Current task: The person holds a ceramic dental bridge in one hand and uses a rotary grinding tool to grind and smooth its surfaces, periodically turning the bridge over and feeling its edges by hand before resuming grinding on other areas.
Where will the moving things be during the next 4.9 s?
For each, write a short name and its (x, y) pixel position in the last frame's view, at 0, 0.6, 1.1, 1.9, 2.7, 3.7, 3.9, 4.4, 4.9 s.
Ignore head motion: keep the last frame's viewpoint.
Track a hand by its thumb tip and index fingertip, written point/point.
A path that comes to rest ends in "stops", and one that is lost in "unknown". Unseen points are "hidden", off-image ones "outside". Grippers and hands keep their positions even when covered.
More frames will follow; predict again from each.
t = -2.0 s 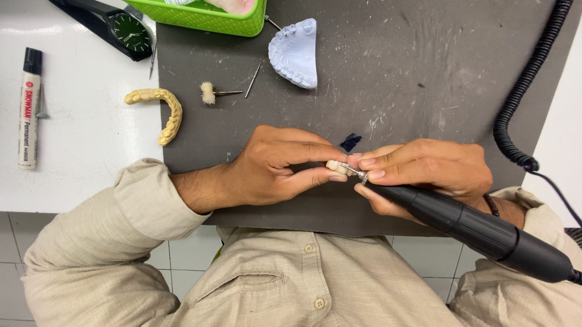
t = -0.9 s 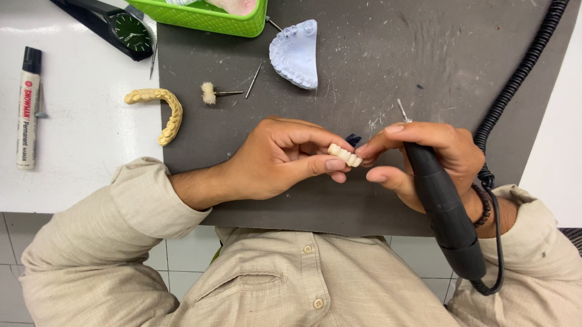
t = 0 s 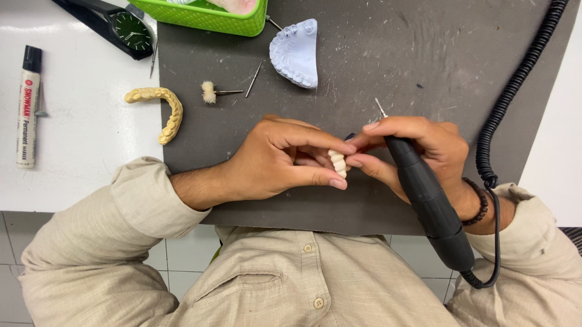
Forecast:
white ceramic dental bridge: (338, 163) (337, 155) (340, 150) (343, 161) (341, 160) stops
black rotary grinding handpiece: (428, 197) (439, 194) (432, 204) (483, 196) (470, 217) (464, 221) (468, 220) (461, 219) (459, 225)
left hand: (334, 178)/(343, 151) (333, 163)/(332, 156) (335, 159)/(347, 137) (338, 169)/(346, 156) stops
right hand: (358, 158)/(371, 122) (363, 159)/(379, 126) (360, 168)/(383, 134) (372, 180)/(384, 160) (368, 185)/(379, 167) (365, 188)/(378, 168) (367, 193)/(381, 171) (363, 188)/(377, 167) (363, 189)/(378, 169)

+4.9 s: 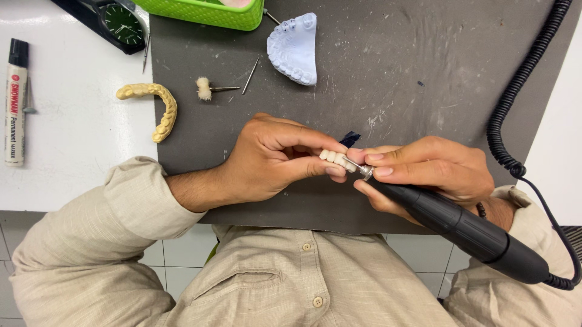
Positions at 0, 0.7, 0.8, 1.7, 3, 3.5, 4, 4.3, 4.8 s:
black rotary grinding handpiece: (456, 222) (451, 223) (453, 227) (478, 195) (458, 229) (461, 227) (469, 220) (465, 224) (467, 227)
right hand: (361, 186)/(376, 166) (360, 187)/(373, 168) (360, 190)/(372, 171) (382, 170)/(402, 144) (364, 198)/(375, 176) (365, 191)/(380, 171) (363, 188)/(376, 168) (363, 186)/(379, 165) (362, 191)/(377, 171)

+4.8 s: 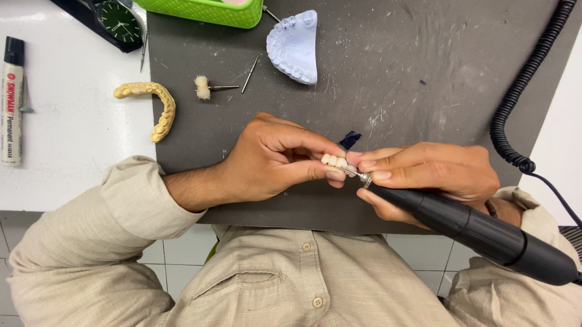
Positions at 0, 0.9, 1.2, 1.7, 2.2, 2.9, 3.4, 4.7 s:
black rotary grinding handpiece: (467, 226) (463, 228) (483, 216) (454, 214) (446, 198) (444, 207) (478, 221) (467, 234)
right hand: (362, 191)/(378, 171) (357, 195)/(373, 173) (387, 195)/(401, 156) (400, 194)/(396, 152) (361, 167)/(389, 127) (368, 181)/(393, 137) (373, 194)/(391, 175) (367, 196)/(382, 176)

